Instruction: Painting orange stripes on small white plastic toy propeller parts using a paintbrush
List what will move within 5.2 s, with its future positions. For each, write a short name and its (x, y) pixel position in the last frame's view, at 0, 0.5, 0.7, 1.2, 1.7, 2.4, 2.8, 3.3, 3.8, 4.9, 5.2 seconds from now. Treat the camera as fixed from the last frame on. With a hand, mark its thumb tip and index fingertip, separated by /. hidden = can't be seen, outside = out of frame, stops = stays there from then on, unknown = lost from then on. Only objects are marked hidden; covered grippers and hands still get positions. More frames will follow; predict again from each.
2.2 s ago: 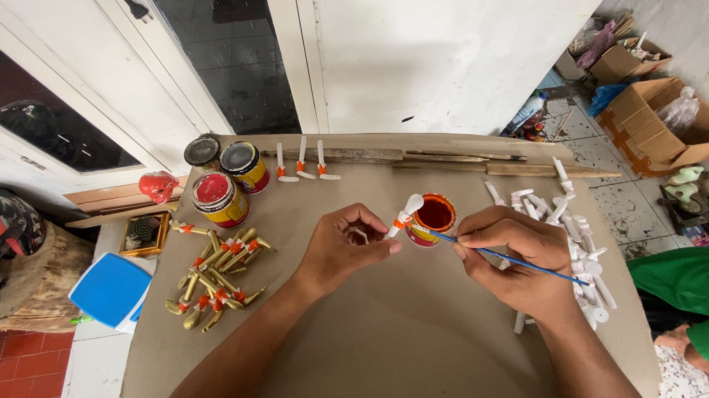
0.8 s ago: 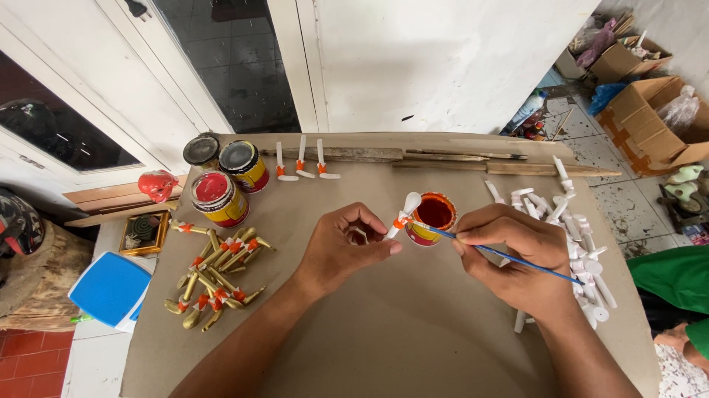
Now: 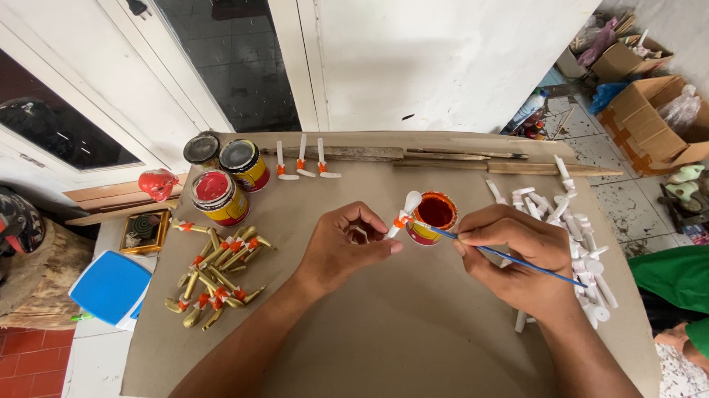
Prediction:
left hand: (395, 249)/(384, 237) (397, 249)/(385, 237) (396, 249)/(384, 237) (395, 248)/(384, 236) (395, 246)/(383, 235) (395, 245)/(383, 235) (394, 244)/(384, 234) (395, 239)/(386, 234) (394, 240)/(386, 235) (395, 239)/(389, 234) (390, 226)/(394, 227)

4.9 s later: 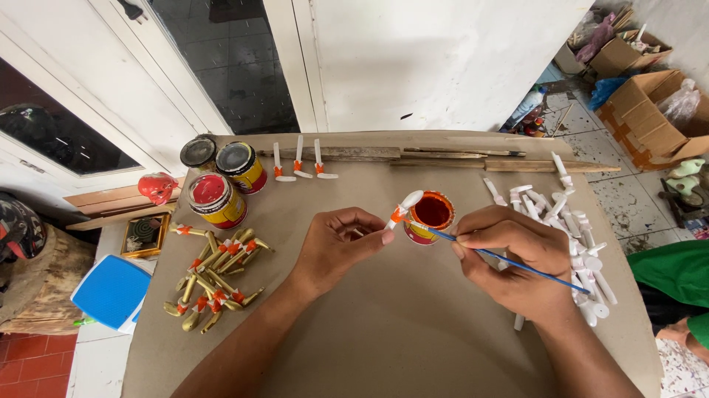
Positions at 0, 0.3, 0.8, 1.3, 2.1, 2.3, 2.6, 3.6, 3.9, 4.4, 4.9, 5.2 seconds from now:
blue paintbrush: (492, 253) (500, 251) (491, 253) (492, 252) (492, 250) (493, 252) (494, 251) (521, 228) (531, 227) (531, 228) (524, 228) (524, 227)
white plastic part with orange stripes: (400, 211) (393, 206) (393, 210) (394, 210) (394, 211) (395, 211) (395, 210) (348, 177) (358, 154) (344, 160) stops
left hand: (391, 239)/(386, 234) (386, 226)/(391, 227) (380, 226)/(396, 231) (380, 227)/(398, 233) (380, 227)/(397, 236) (380, 227)/(397, 236) (380, 227)/(397, 236) (328, 174)/(332, 166) (344, 140)/(350, 138) (344, 141)/(332, 149) stops
right hand: (457, 237)/(465, 251) (462, 234)/(470, 245) (456, 236)/(465, 246) (456, 235)/(466, 246) (458, 233)/(465, 244) (458, 236)/(466, 247) (456, 236)/(466, 247) (482, 212)/(497, 218) (491, 212)/(504, 217) (491, 213)/(504, 218) (484, 215)/(497, 220) (485, 214)/(497, 219)

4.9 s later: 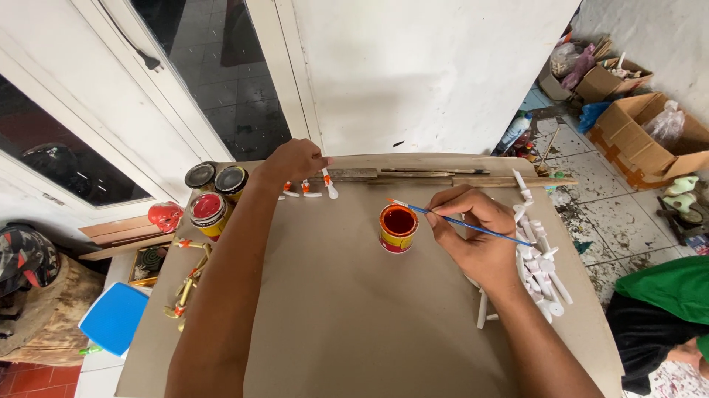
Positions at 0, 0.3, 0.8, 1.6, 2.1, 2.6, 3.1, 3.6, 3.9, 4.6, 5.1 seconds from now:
blue paintbrush: (459, 222) (459, 222) (460, 222) (505, 194) (533, 184) (601, 176) (564, 234) (440, 185) (437, 181) (448, 209) (450, 212)
white plastic part with orange stripes: (327, 179) (327, 180) (327, 179) (368, 143) (399, 149) (468, 193) (401, 215) (327, 188) (324, 194) (272, 187) (311, 179)
left hand: (329, 162)/(318, 172) (329, 160)/(317, 171) (329, 159)/(318, 171) (353, 148)/(356, 140) (387, 153)/(391, 144) (457, 193)/(454, 190) (392, 217)/(387, 212) (319, 195)/(317, 184) (322, 189)/(318, 180) (264, 190)/(269, 182) (299, 175)/(306, 169)
right hand: (428, 213)/(436, 216) (428, 213)/(436, 216) (429, 213)/(437, 216) (489, 178)/(500, 176) (516, 167)/(518, 161) (586, 163)/(573, 147) (543, 223)/(524, 202) (417, 185)/(418, 176) (413, 184)/(415, 186) (435, 207)/(436, 212) (437, 209)/(439, 215)

